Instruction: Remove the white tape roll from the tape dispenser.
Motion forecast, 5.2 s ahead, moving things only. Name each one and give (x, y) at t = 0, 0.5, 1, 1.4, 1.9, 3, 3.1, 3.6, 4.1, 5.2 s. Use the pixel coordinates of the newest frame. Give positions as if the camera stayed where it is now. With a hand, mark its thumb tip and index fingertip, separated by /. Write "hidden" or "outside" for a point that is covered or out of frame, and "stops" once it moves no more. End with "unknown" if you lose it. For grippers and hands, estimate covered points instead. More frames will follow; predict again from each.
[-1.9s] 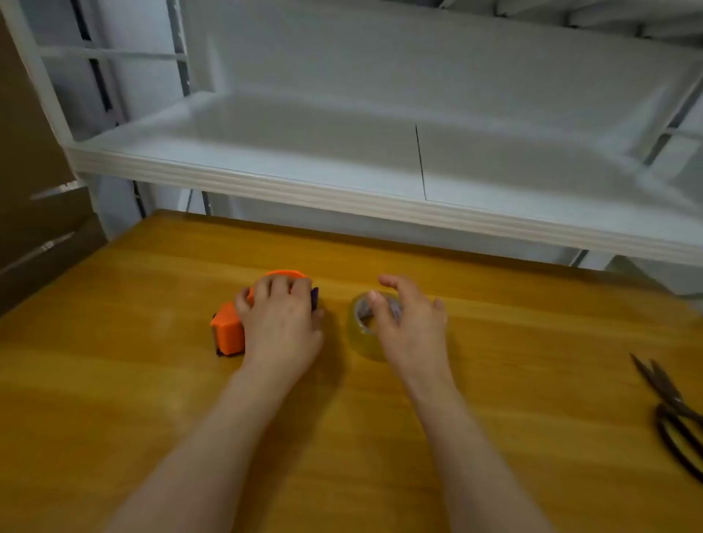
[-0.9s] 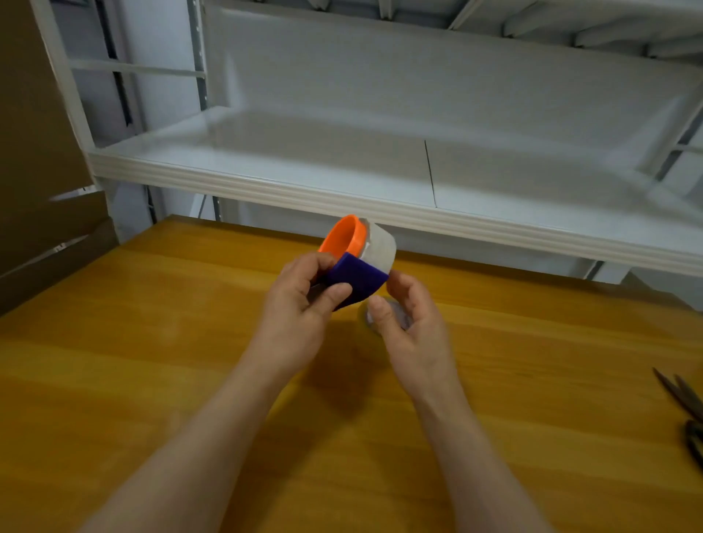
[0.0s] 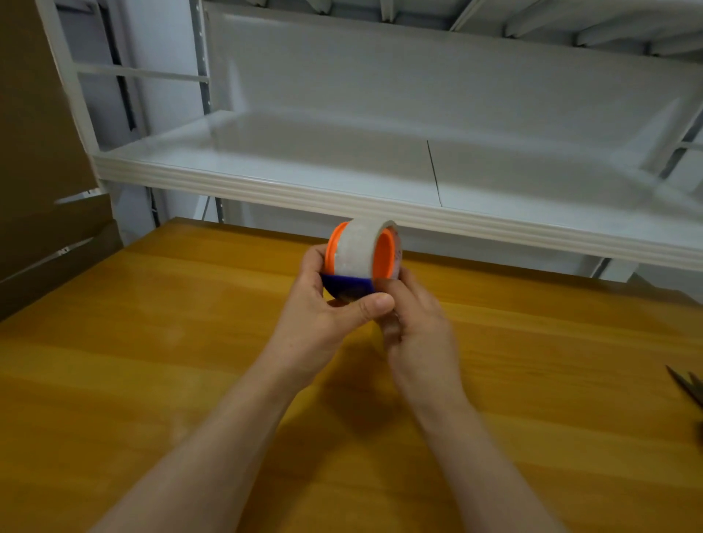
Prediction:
orange and blue tape dispenser: (354, 267) (342, 253) (391, 253) (342, 260) (331, 265) (334, 261) (334, 263) (335, 264) (339, 262) (319, 274)
white tape roll: (366, 251) (374, 257) (412, 263) (366, 284) (361, 297) (366, 292) (367, 294) (371, 294) (375, 292) (353, 301)
left hand: (395, 300)/(356, 251) (374, 305)/(355, 267) (360, 303)/(353, 252) (347, 299)/(319, 225) (340, 281)/(282, 205) (338, 296)/(339, 279) (338, 300)/(334, 281) (345, 298)/(327, 274) (346, 286)/(309, 243) (314, 316)/(329, 298)
right hand: (378, 302)/(369, 267) (405, 279)/(385, 267) (402, 291)/(401, 267) (360, 329)/(351, 295) (360, 312)/(353, 300) (367, 322)/(360, 296) (367, 320)/(360, 294) (371, 316)/(363, 293) (372, 313)/(366, 295) (346, 328)/(350, 305)

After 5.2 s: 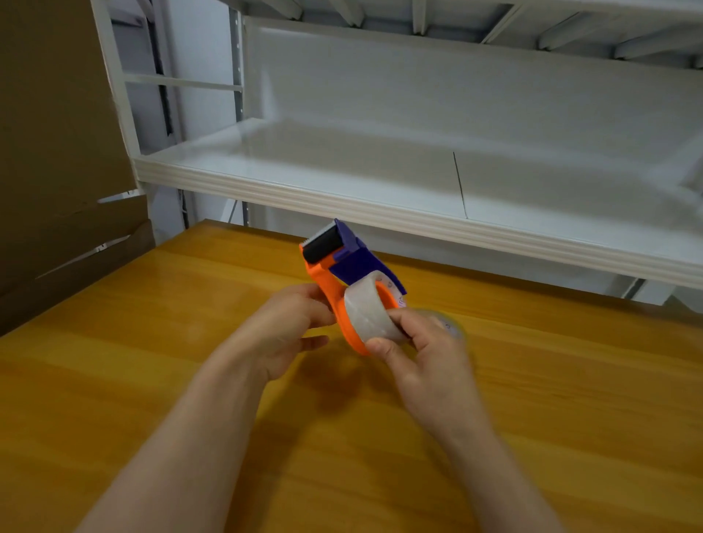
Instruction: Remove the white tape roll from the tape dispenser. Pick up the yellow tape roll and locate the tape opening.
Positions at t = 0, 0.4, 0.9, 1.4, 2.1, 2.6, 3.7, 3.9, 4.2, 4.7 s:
orange and blue tape dispenser: (344, 281) (329, 300) (275, 289) (252, 283) (284, 296) (327, 344) (346, 386) stops
white tape roll: (376, 310) (354, 324) (396, 295) (355, 288) (367, 304) stops
yellow tape roll: (443, 337) (443, 337) (443, 337) (443, 337) (443, 337) (443, 337) (443, 337) (430, 352) (425, 316) (429, 308)
left hand: (336, 323)/(352, 306) (317, 286)/(335, 293) (260, 272)/(277, 276) (237, 271)/(253, 273) (274, 285)/(287, 293) (311, 323)/(303, 315) (348, 297)/(364, 274) (351, 302)/(370, 283) (354, 300)/(372, 282) (368, 291)/(382, 283)
right hand: (368, 336)/(373, 314) (342, 349)/(342, 320) (389, 321)/(386, 303) (358, 301)/(353, 291) (377, 299)/(369, 268) (387, 319)/(384, 306) (421, 372)/(418, 336) (431, 363)/(428, 340) (429, 318)/(426, 307) (430, 306)/(429, 296)

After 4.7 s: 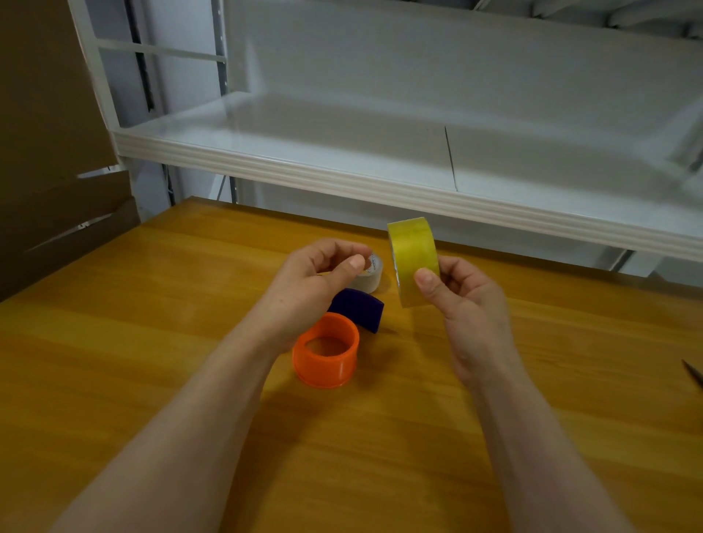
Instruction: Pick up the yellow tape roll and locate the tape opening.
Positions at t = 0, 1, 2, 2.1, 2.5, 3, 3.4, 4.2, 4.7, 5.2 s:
yellow tape roll: (414, 262) (390, 260) (378, 298) (376, 300) (400, 263) (385, 260) (387, 268) (400, 259) stops
left hand: (356, 259)/(370, 251) (382, 263)/(386, 263) (358, 257)/(370, 257) (357, 258)/(365, 248) (357, 236)/(360, 224) (388, 278)/(362, 216) (382, 261)/(368, 226) (387, 265)/(372, 223) (388, 260)/(371, 220) (395, 267)/(379, 248)
right hand: (418, 273)/(417, 262) (393, 284)/(389, 271) (419, 264)/(395, 254) (409, 265)/(383, 294) (427, 257)/(404, 272) (401, 269)/(382, 258) (391, 275)/(373, 253) (402, 254)/(380, 255) (398, 262)/(385, 249) (401, 259)/(383, 233)

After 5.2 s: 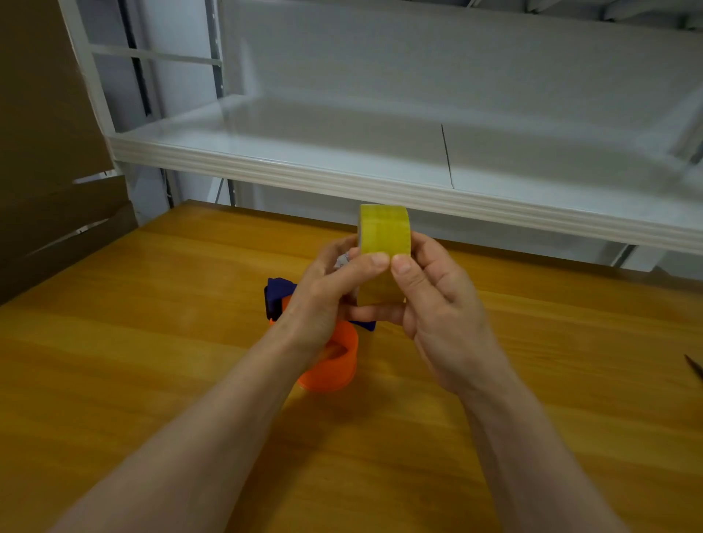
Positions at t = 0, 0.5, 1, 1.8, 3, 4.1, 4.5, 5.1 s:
yellow tape roll: (383, 254) (387, 258) (399, 264) (385, 276) (401, 268) (413, 256) (405, 264) (411, 267)
left hand: (387, 265)/(373, 247) (389, 259)/(400, 268) (419, 314)/(388, 231) (393, 248)/(399, 277) (404, 296)/(384, 238) (425, 278)/(387, 208) (412, 283)/(381, 225) (413, 259)/(402, 259)
right hand: (393, 257)/(375, 231) (396, 264)/(376, 244) (407, 273)/(389, 259) (401, 277)/(373, 276) (420, 262)/(386, 255) (428, 255)/(401, 260) (421, 263)/(392, 249) (419, 272)/(396, 264)

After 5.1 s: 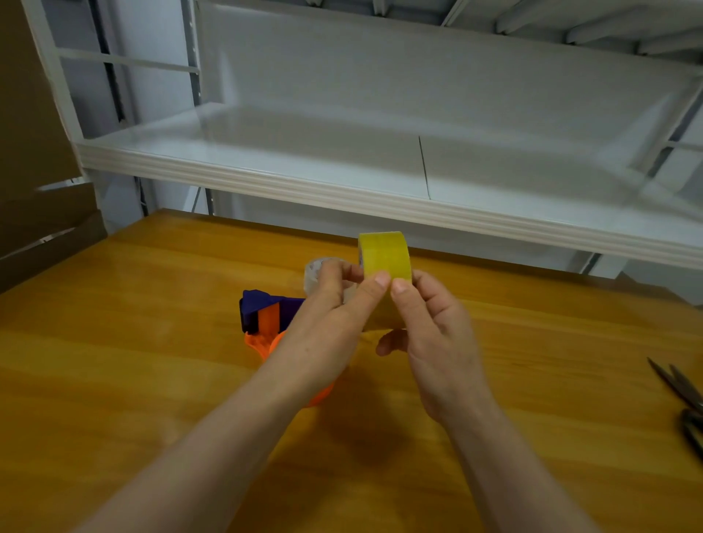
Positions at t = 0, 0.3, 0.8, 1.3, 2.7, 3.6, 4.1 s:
yellow tape roll: (386, 278) (400, 280) (381, 282) (371, 281) (372, 288) (365, 294) (366, 295)
left hand: (387, 270)/(377, 270) (409, 307)/(402, 286) (381, 279)/(379, 294) (367, 267)/(374, 278) (364, 292)/(376, 268) (341, 282)/(359, 276) (346, 293)/(360, 278)
right hand: (394, 283)/(371, 275) (417, 269)/(393, 266) (396, 276)/(376, 268) (380, 289)/(370, 267) (389, 289)/(383, 261) (380, 297)/(378, 269) (380, 297)/(378, 268)

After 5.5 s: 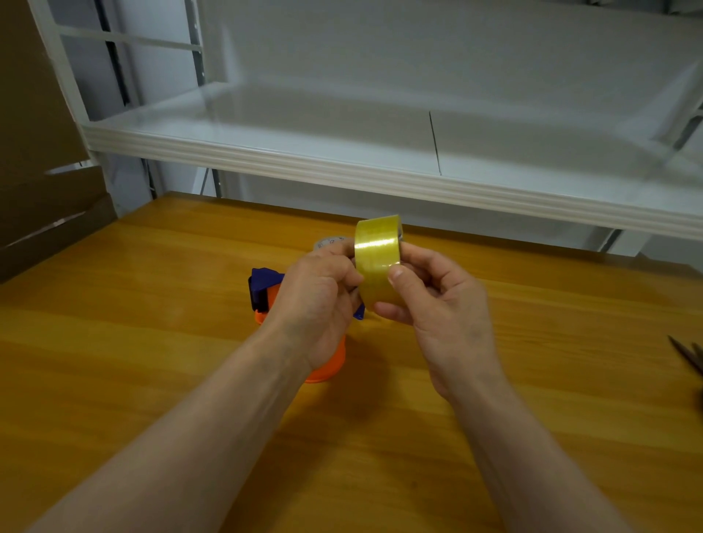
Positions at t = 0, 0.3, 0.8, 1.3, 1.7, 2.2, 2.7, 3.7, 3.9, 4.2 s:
yellow tape roll: (379, 263) (378, 264) (379, 261) (377, 264) (377, 263) (379, 262) (394, 268) (387, 267) stops
left hand: (357, 280)/(384, 247) (353, 264)/(378, 247) (354, 284)/(386, 245) (357, 264)/(385, 247) (358, 269)/(384, 245) (355, 286)/(388, 245) (380, 261)/(374, 229) (360, 250)/(364, 256) (351, 256)/(357, 253) (347, 263)/(361, 249)
right hand: (392, 271)/(391, 243) (391, 272)/(391, 243) (393, 269)/(393, 242) (388, 274)/(388, 245) (390, 272)/(389, 244) (390, 271)/(391, 245) (408, 264)/(406, 247) (398, 266)/(399, 241) stops

